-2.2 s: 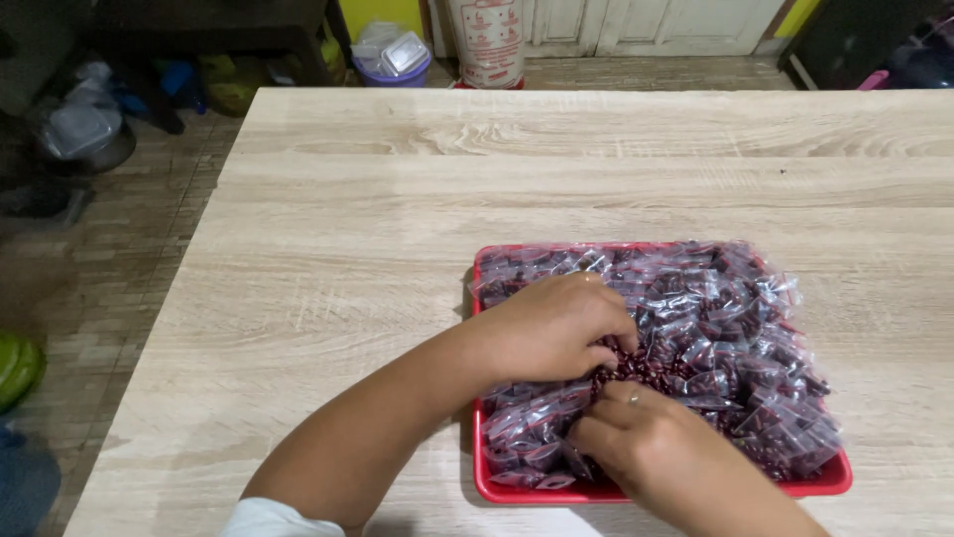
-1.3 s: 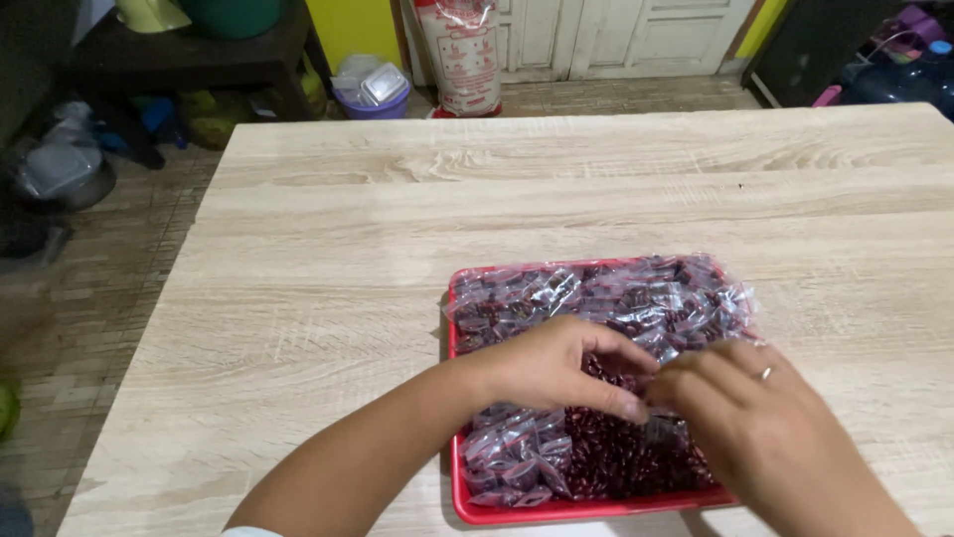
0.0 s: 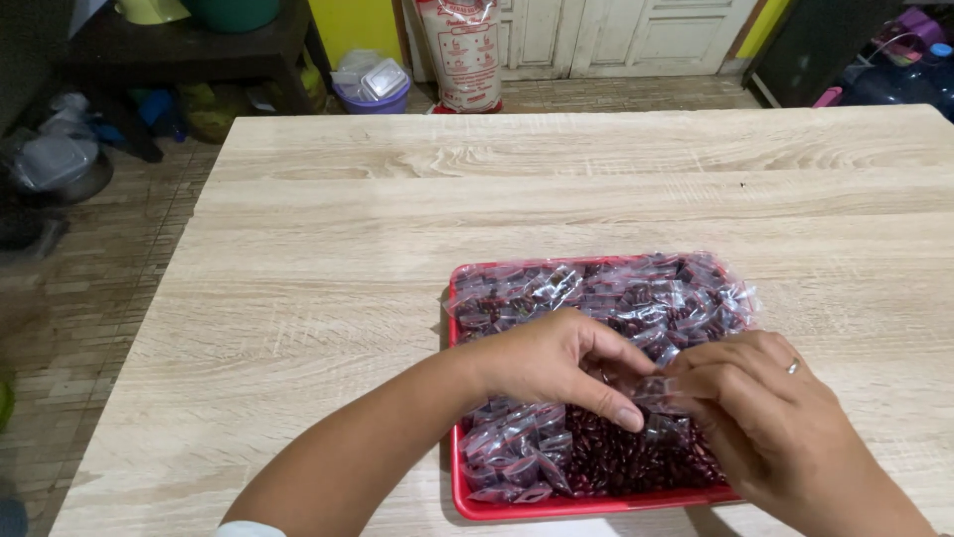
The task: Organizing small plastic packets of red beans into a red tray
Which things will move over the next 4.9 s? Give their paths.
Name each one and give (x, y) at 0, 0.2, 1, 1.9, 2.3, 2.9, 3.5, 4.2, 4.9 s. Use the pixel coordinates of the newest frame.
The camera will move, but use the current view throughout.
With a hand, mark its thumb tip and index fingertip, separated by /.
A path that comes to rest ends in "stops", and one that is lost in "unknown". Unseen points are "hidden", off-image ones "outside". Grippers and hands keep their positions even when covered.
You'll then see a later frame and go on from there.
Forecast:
small clear packet of red beans: (656, 394) (668, 396) (647, 417) (570, 462) (555, 465) (555, 465) hidden hidden hidden
small clear packet of red beans: hidden hidden hidden hidden hidden (655, 419) (661, 419) (648, 333) (664, 359)
left hand: (632, 425)/(665, 388) (636, 409)/(665, 374) (625, 423)/(665, 349) (598, 341)/(621, 311) (597, 347)/(620, 324) (609, 376)/(625, 354) (643, 450)/(679, 421) (636, 362)/(658, 321) (638, 381)/(658, 351)
right hand: (686, 401)/(674, 396) (704, 402)/(688, 391) (686, 420)/(664, 416) (562, 467)/(584, 467) (612, 434)/(620, 439) (672, 436)/(664, 439) (678, 432)/(680, 421) (666, 391)/(648, 386) (685, 383)/(687, 349)

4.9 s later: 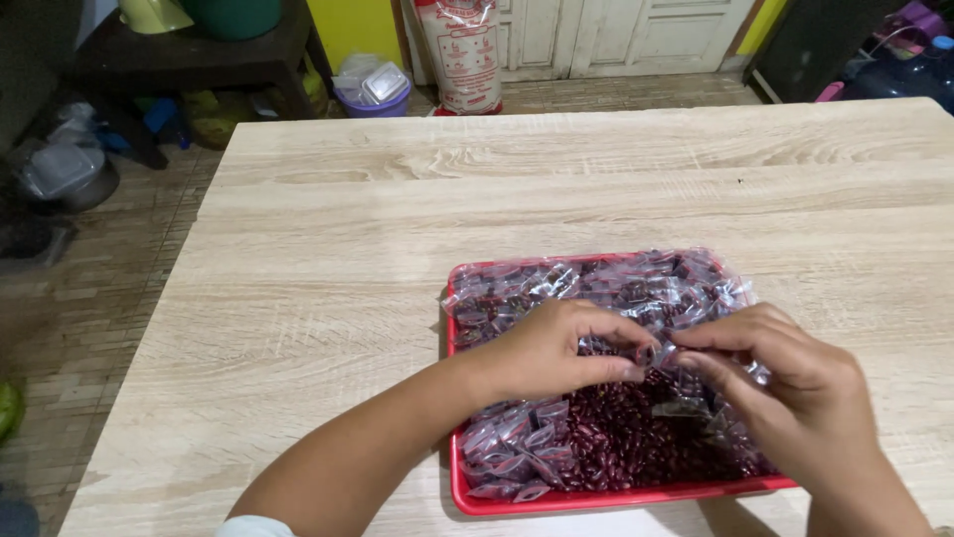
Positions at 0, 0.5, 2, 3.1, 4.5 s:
small clear packet of red beans: (660, 354) (669, 367) (591, 452) (565, 443) hidden
left hand: (634, 375)/(654, 345) (635, 378)/(655, 347) (624, 319)/(638, 300) (581, 346)/(579, 328) (571, 326)/(570, 323)
right hand: (680, 376)/(680, 343) (673, 395)/(668, 348) (609, 452)/(599, 460) (614, 347)/(619, 336) (593, 364)/(593, 334)

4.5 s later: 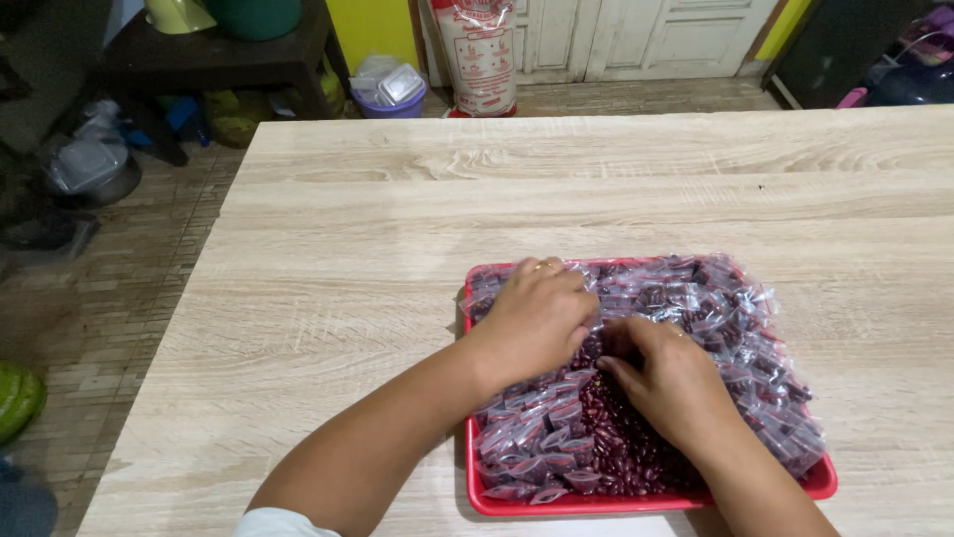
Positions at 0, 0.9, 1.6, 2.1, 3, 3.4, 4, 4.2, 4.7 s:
small clear packet of red beans: (611, 346) (655, 374) (661, 373) (632, 354) hidden hidden hidden hidden hidden
small clear packet of red beans: hidden hidden hidden hidden hidden (643, 337) (653, 365) (646, 355) (658, 372)
left hand: (585, 326)/(584, 323) (628, 391)/(658, 363) (644, 388)/(665, 373) (627, 285)/(634, 275) (635, 292)/(637, 273) (625, 352)/(646, 309) (645, 383)/(671, 363) (641, 377)/(661, 353) (643, 394)/(665, 366)
right hand: (606, 366)/(607, 335) (669, 373)/(667, 369) (666, 403)/(659, 377) (653, 354)/(645, 353) (617, 350)/(622, 314) (660, 353)/(651, 343) (673, 414)/(669, 389) (632, 431)/(614, 387) (700, 385)/(689, 367)

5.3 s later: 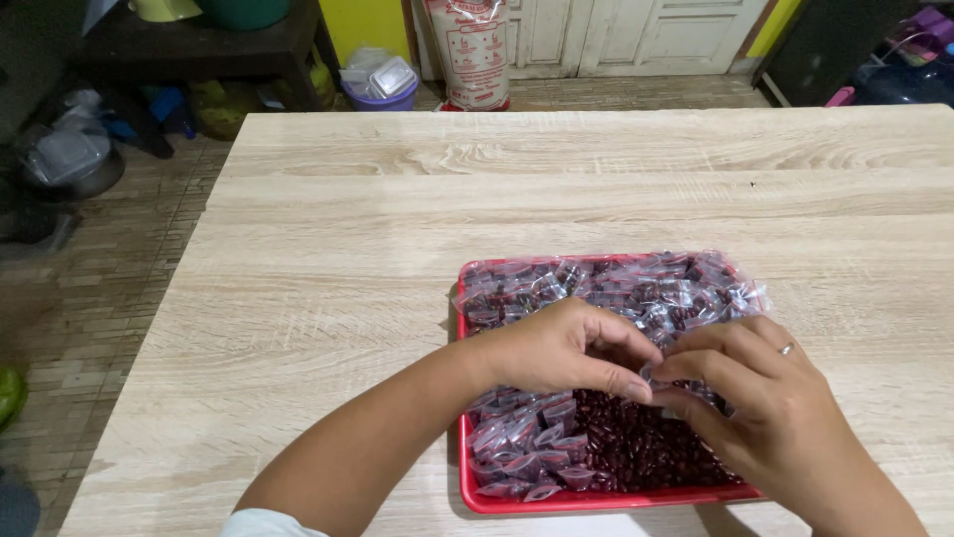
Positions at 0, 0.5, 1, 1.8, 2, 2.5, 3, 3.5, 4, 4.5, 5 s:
small clear packet of red beans: (656, 377) (645, 363) (588, 368) hidden hidden hidden hidden hidden hidden hidden hidden
small clear packet of red beans: hidden hidden hidden (649, 348) (646, 355) (672, 367) (654, 344) (669, 370) (661, 381) (668, 384) (655, 344)
left hand: (639, 397)/(664, 365) (626, 383)/(628, 360) (574, 371)/(568, 368) (581, 354)/(576, 358) (587, 341)/(603, 341) (652, 395)/(683, 358) (644, 371)/(663, 334) (649, 392)/(662, 358) (653, 404)/(668, 368) (651, 407)/(672, 366) (645, 369)/(662, 337)
right hand: (663, 395)/(658, 378) (673, 372)/(663, 364) (619, 376)/(596, 377) (673, 355)/(656, 337) (659, 352)/(658, 351) (689, 363)/(685, 361) (617, 444)/(605, 402) (703, 385)/(700, 365) (706, 398)/(670, 368) (687, 417)/(678, 391) (635, 427)/(639, 434)

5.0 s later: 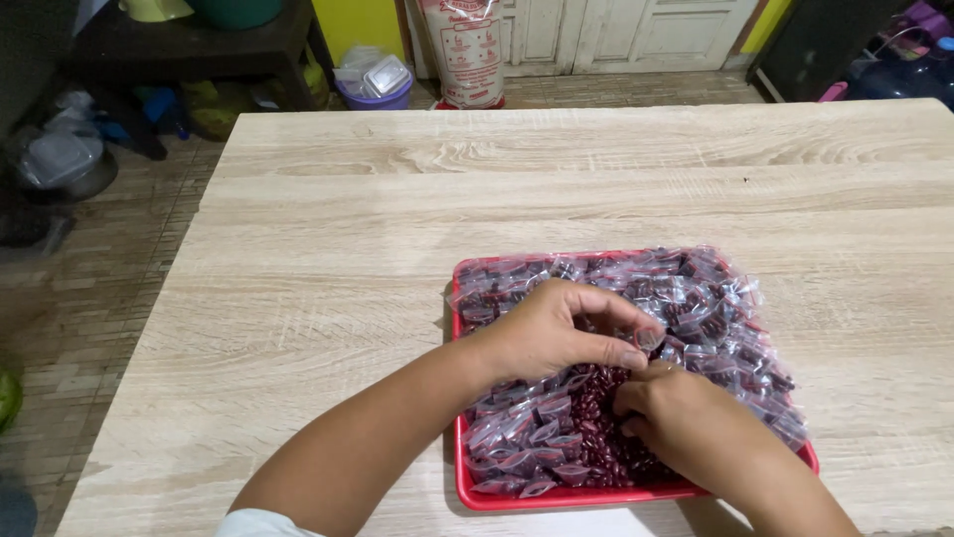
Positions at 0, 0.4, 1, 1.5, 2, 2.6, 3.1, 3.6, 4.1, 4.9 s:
small clear packet of red beans: (647, 339) (664, 360) (657, 373) (656, 378) (623, 377) (573, 375) hidden hidden hidden hidden
small clear packet of red beans: hidden hidden hidden hidden hidden hidden (634, 337) (662, 384) (658, 400) (650, 393)
left hand: (638, 363)/(654, 331) (640, 382)/(657, 347) (638, 390)/(661, 357) (629, 395)/(652, 352) (582, 369)/(582, 363) (570, 358)/(576, 361) (591, 353)/(591, 351) (634, 405)/(666, 373) (637, 419)/(669, 392) (637, 421)/(664, 389)
right hand: (630, 421)/(633, 429) (697, 374)/(686, 352) (664, 403)/(664, 373) (696, 376)/(666, 382) (670, 379)/(639, 382) (580, 398)/(573, 388) (635, 341)/(647, 327) (688, 406)/(670, 400) (663, 439)/(657, 401) (659, 414)/(649, 405)

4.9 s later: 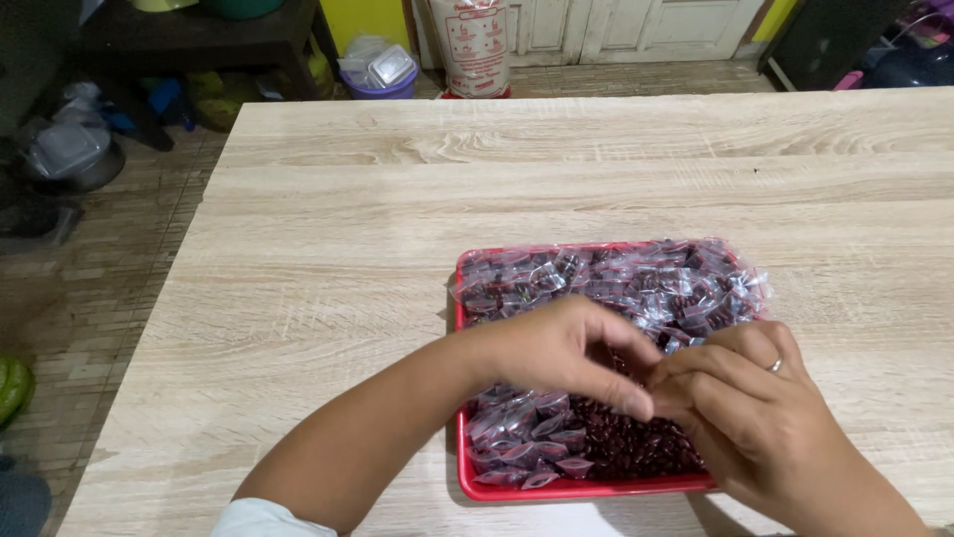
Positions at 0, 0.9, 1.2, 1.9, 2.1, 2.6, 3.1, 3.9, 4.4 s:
small clear packet of red beans: (654, 388) (581, 382) hidden hidden hidden hidden hidden hidden hidden
small clear packet of red beans: hidden hidden hidden hidden (646, 332) (667, 377) (660, 372) (586, 410) (579, 420)
left hand: (641, 416)/(669, 384) (630, 300)/(644, 274) (631, 299)/(645, 281) (636, 318)/(650, 300) (636, 320)/(650, 302) (639, 390)/(672, 358) (645, 385)/(660, 367) (630, 295)/(641, 278) (636, 303)/(646, 289)
right hand: (664, 409)/(654, 400) (614, 379)/(608, 381) (643, 352)/(657, 324) (642, 354)/(663, 322) (641, 352)/(654, 328) (678, 378)/(667, 376) (656, 400)/(664, 377) (586, 417)/(596, 423) (662, 389)/(654, 376)

